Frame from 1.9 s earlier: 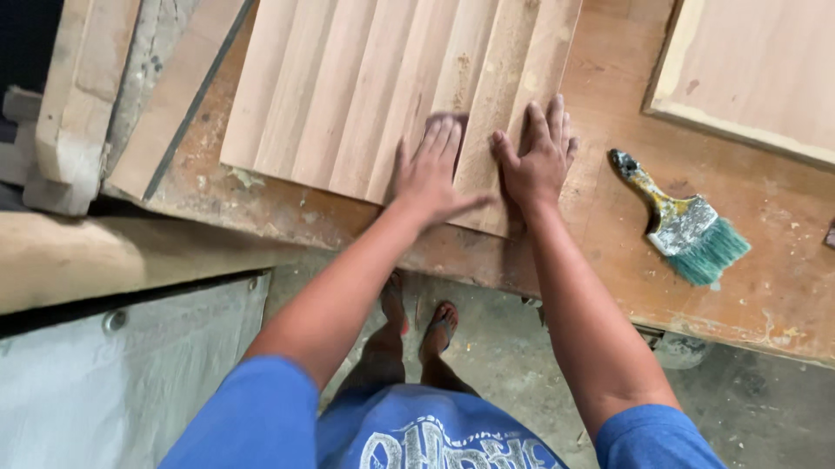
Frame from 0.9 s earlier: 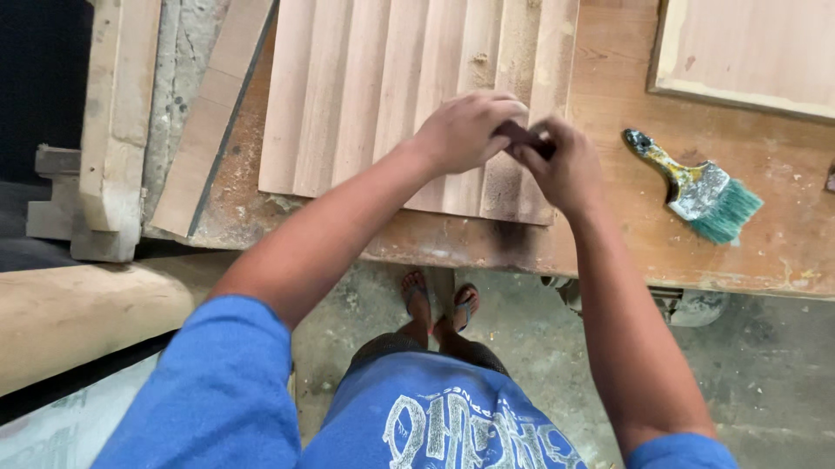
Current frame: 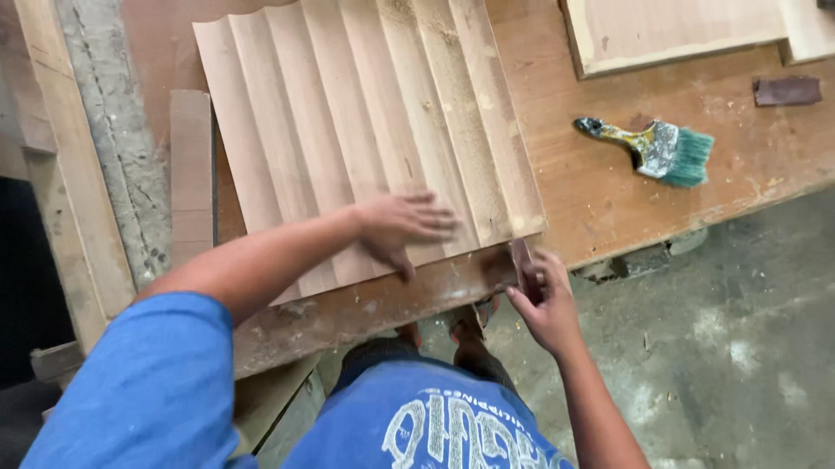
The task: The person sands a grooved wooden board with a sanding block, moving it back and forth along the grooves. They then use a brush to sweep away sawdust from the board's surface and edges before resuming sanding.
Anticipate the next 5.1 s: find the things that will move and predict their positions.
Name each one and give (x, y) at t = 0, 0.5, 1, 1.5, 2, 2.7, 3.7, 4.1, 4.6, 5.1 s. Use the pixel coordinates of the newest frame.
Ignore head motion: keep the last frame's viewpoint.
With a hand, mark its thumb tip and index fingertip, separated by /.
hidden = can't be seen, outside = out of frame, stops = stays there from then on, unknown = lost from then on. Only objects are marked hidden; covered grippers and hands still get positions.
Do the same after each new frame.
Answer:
dark maroon sanding block: (524, 267) (449, 216) (432, 190) (440, 177) (443, 174) (460, 233) (457, 222) (450, 190) (450, 193) (445, 182)
left hand: (415, 289)/(458, 239) (420, 159)/(390, 119) (404, 167)/(379, 124) (403, 179)/(359, 141) (403, 180)/(358, 142) (403, 181)/(361, 144) (341, 142)/(280, 115) stops
right hand: (508, 288)/(526, 268) (421, 267)/(445, 211) (394, 245)/(424, 188) (403, 236)/(433, 177) (400, 229)/(431, 174) (418, 295)/(445, 228) (418, 301)/(443, 229) (416, 266)/(435, 194) (410, 261)/(437, 197) (409, 258)/(430, 185)

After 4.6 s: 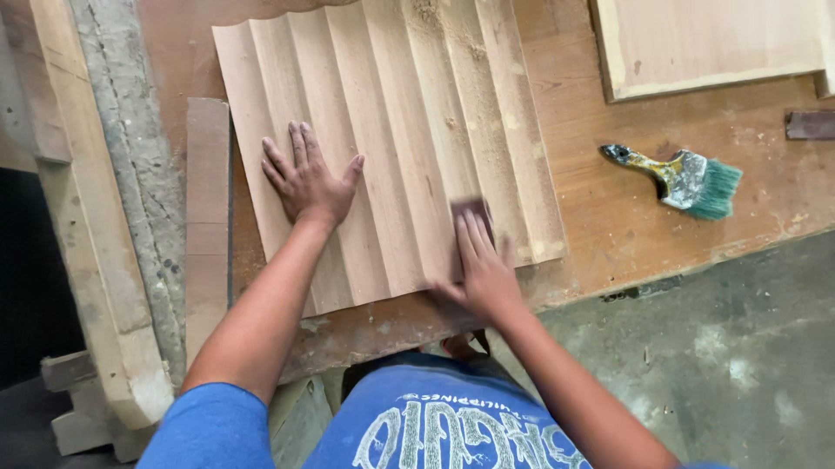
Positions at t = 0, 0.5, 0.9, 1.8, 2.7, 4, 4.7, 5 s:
dark maroon sanding block: (471, 218) (467, 206) (453, 139) (448, 125) (476, 240) (444, 110) (475, 243) (441, 97)
right hand: (428, 285)/(458, 221) (427, 282)/(451, 208) (406, 215)/(440, 147) (401, 197)/(432, 120) (431, 313)/(461, 241) (395, 185)/(431, 114) (431, 311)/(458, 238) (391, 175)/(426, 101)

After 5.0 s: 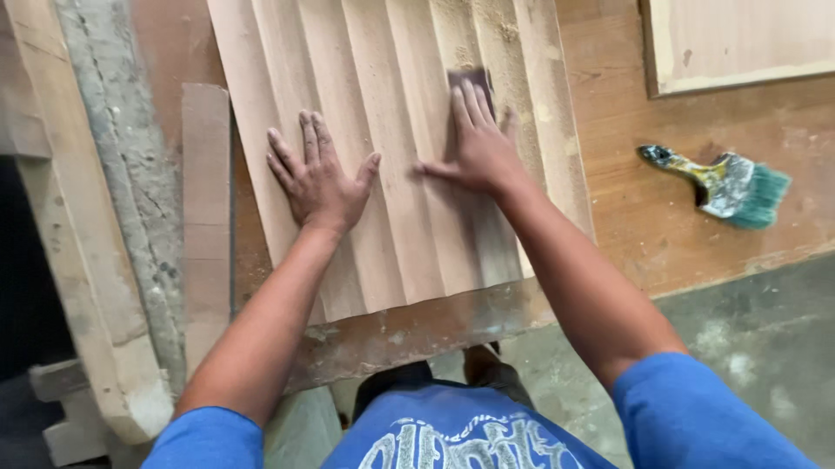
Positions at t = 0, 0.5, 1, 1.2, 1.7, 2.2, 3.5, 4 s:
dark maroon sanding block: (470, 89) (471, 111) (475, 130) (473, 121) (469, 99) (469, 95) (590, 237) (658, 219)
left hand: (379, 162)/(314, 118) (382, 167)/(313, 117) (383, 166)/(313, 117) (383, 168)/(315, 118) (386, 169)/(314, 117) (385, 168)/(314, 118) (487, 185)/(500, 107) (441, 173)/(415, 118)
right hand: (412, 175)/(451, 91) (414, 196)/(453, 110) (414, 215)/(458, 128) (422, 205)/(458, 117) (416, 180)/(453, 102) (418, 175)/(454, 99) (583, 253)/(593, 222) (632, 231)/(651, 218)

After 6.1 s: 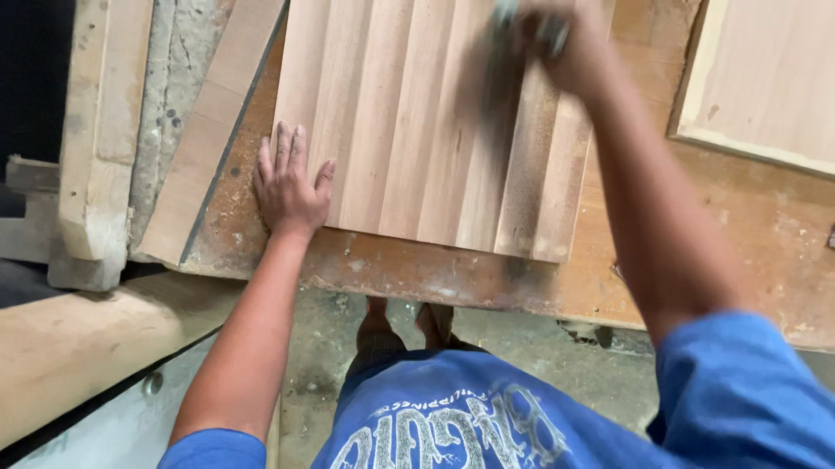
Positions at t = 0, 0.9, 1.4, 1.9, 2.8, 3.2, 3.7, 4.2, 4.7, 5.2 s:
dark maroon sanding block: hidden (647, 259) (562, 223) (494, 197) (484, 216) (489, 189) (498, 130) (490, 194) (480, 237) (483, 214)
left hand: (334, 161)/(300, 127) (426, 205)/(397, 150) (403, 180)/(377, 130) (395, 176)/(367, 126) (404, 185)/(378, 122) stops

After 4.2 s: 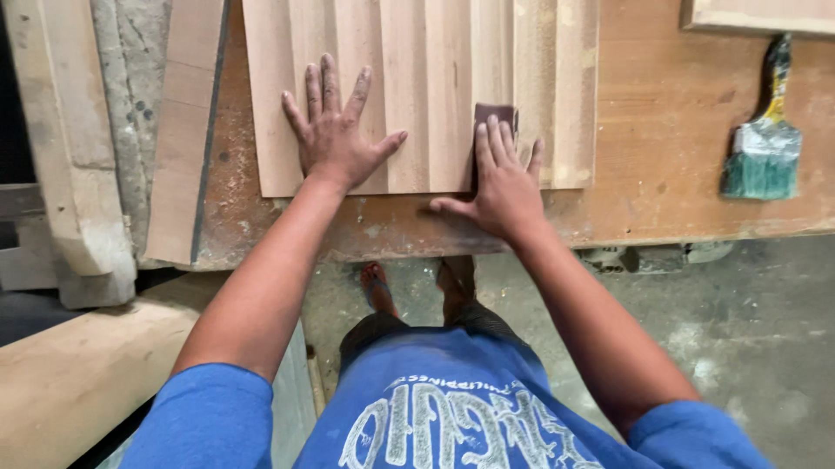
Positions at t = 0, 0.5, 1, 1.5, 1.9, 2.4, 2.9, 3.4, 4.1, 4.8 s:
dark maroon sanding block: (494, 125) (491, 174) (490, 148) (489, 127) (493, 97) (490, 115) (495, 166) (491, 100) (490, 115) (488, 153)
right hand: (424, 218)/(478, 131) (430, 256)/(478, 162) (433, 247)/(479, 137) (433, 243)/(481, 135) (425, 191)/(479, 100) (418, 211)/(478, 126) (426, 247)/(481, 160) (417, 201)/(480, 108) (421, 220)/(479, 123) (429, 237)/(478, 141)

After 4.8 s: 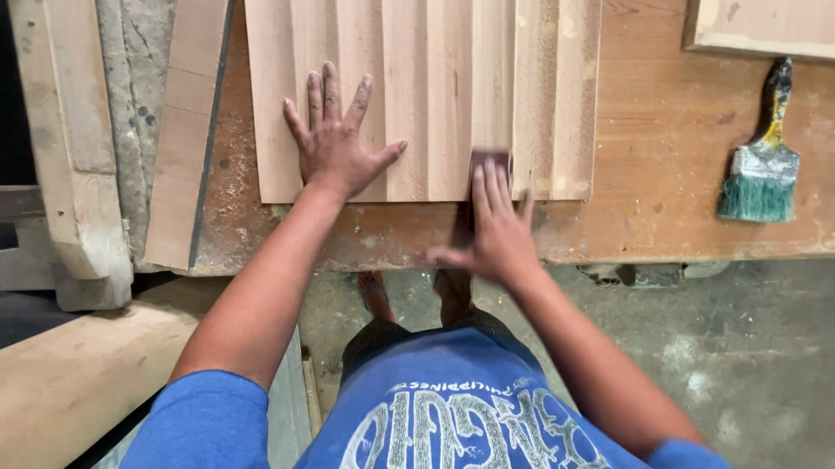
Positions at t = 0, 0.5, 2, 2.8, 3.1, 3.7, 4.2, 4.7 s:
dark maroon sanding block: (489, 171) (493, 164) (502, 48) (486, 182) (490, 135) (495, 131) (495, 119) (491, 140)
left hand: (407, 140)/(367, 72) (407, 139)/(367, 73) (500, 140)/(463, 85) (543, 244)/(500, 178) (569, 211)/(500, 136) (576, 207)/(503, 131) (570, 192)/(499, 121) (571, 207)/(498, 134)
right hand: (427, 250)/(480, 157) (431, 251)/(482, 157) (527, 73)/(521, 70) (555, 56)/(602, 16) (555, 61)/(605, 18) (547, 67)/(605, 18) stops

